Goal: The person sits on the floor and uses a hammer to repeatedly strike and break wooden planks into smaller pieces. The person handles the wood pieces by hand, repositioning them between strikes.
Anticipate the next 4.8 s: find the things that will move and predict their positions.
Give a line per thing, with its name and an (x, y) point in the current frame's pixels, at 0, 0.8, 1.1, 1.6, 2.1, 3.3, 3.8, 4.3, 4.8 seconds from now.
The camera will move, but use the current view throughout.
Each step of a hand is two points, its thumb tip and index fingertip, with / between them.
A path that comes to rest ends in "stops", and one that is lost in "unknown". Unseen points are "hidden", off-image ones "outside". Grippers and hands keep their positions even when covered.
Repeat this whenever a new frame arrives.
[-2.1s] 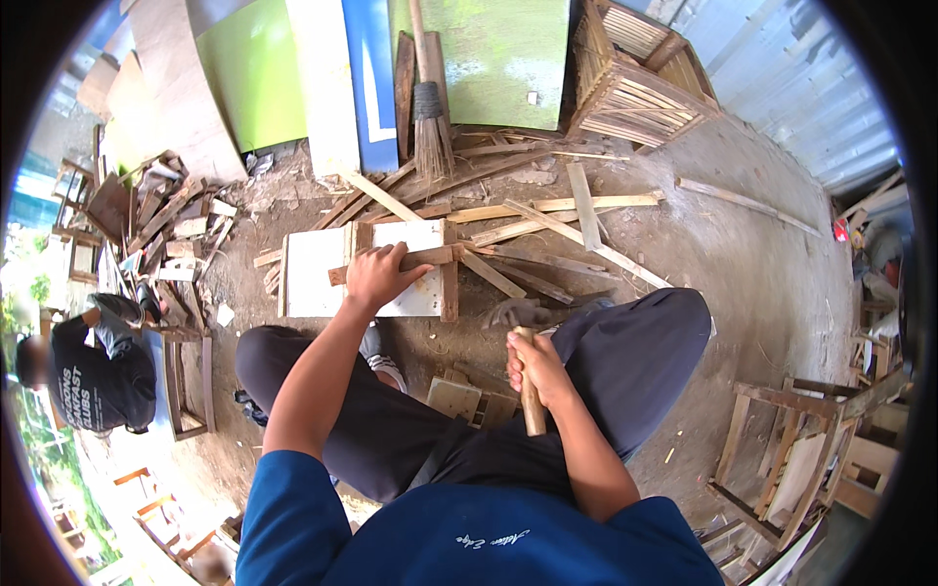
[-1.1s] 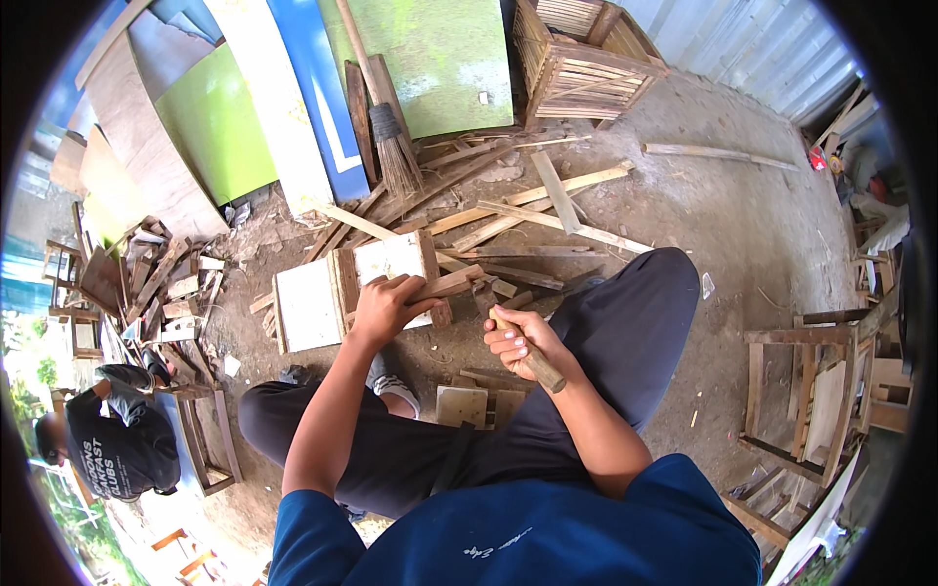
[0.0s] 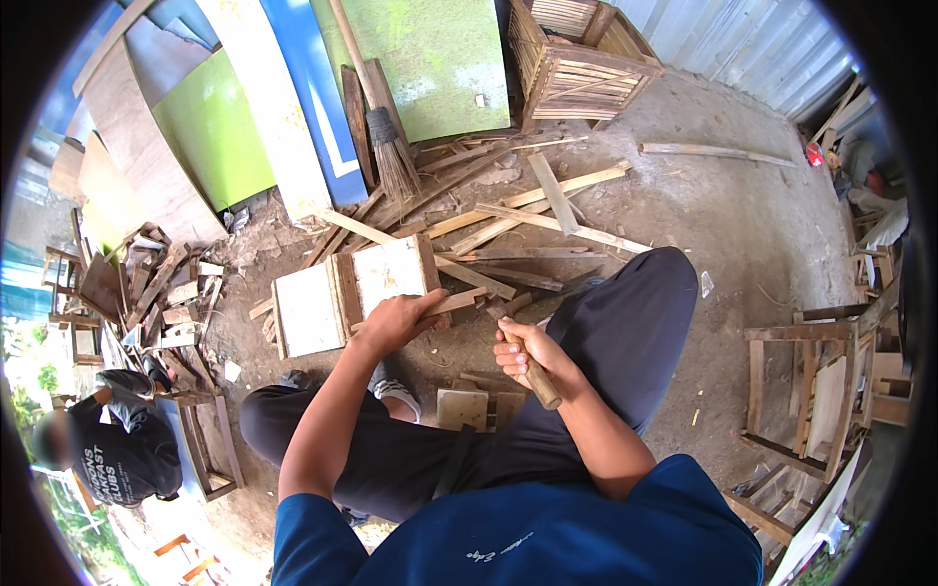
claw hammer with wooden handle: (520, 349) (520, 352) (510, 348) (511, 333) (508, 325) (499, 303) (505, 308) (495, 304) (506, 304)
short brown wooden plank: (418, 311) (428, 311) (432, 313) (409, 299) (394, 314) (404, 327) stops
left hand: (439, 319)/(441, 292) (443, 315)/(446, 291) (444, 315)/(446, 288) (430, 294)/(409, 291) (428, 302)/(417, 282) (434, 312)/(423, 300) stops
right hand: (501, 320)/(502, 336) (503, 320)/(506, 333) (496, 308)/(497, 325) (493, 320)/(497, 318) (494, 319)/(486, 314) (478, 293)/(475, 284) (484, 292)/(476, 287) (471, 296)/(476, 291) (484, 286)/(484, 299)

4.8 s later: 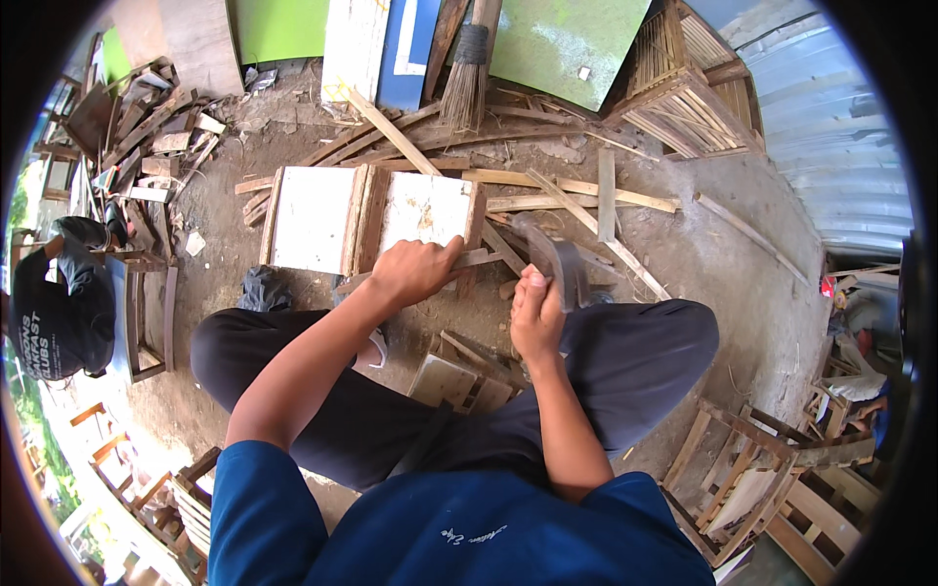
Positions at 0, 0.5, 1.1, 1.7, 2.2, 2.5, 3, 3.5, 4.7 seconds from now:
claw hammer with wooden handle: (542, 299) (527, 296) (544, 306) (529, 297) (521, 298) (560, 305) (551, 306) (518, 295) (546, 411)
short brown wooden plank: (421, 272) (423, 271) (419, 245) (417, 245) (413, 247) (419, 250) (418, 249) (410, 246) (452, 317)
left hand: (464, 273)/(444, 251) (467, 274)/(448, 251) (469, 258)/(453, 227) (469, 257)/(445, 231) (470, 257)/(445, 233) (470, 258)/(446, 235) (469, 258)/(447, 231) (468, 256)/(439, 230) (512, 314)/(483, 321)
right hand: (530, 272)/(519, 281) (519, 278)/(509, 282) (554, 285)/(528, 286) (516, 279)/(511, 285) (508, 272)/(502, 290) (570, 291)/(536, 293) (542, 282)/(521, 281) (518, 282)/(517, 278) (550, 406)/(520, 402)

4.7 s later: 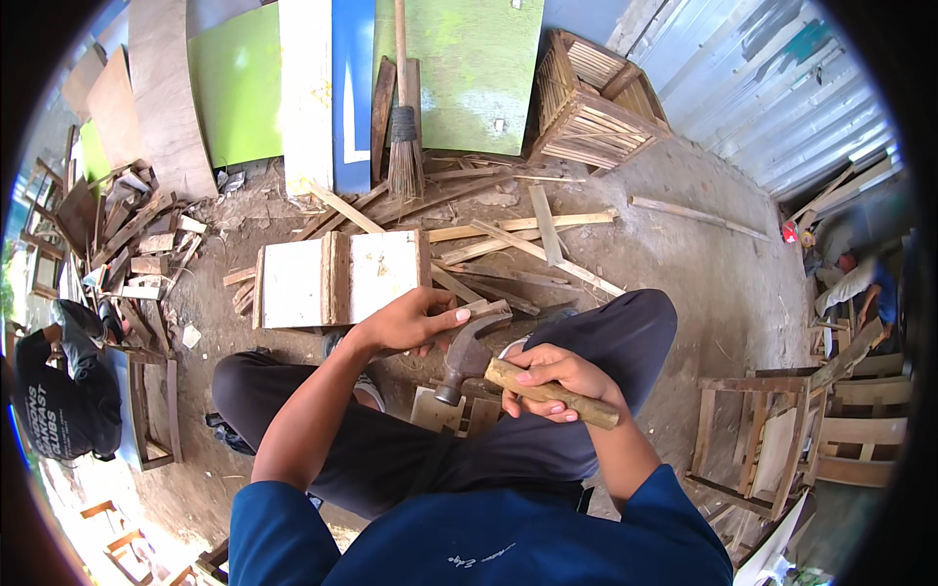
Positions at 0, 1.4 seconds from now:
claw hammer with wooden handle: (520, 381) (537, 349)
short brown wooden plank: (425, 328) (438, 294)
left hand: (470, 310)/(452, 329) (468, 289)/(430, 311)
right hand: (521, 372)/(498, 382) (528, 340)/(510, 341)

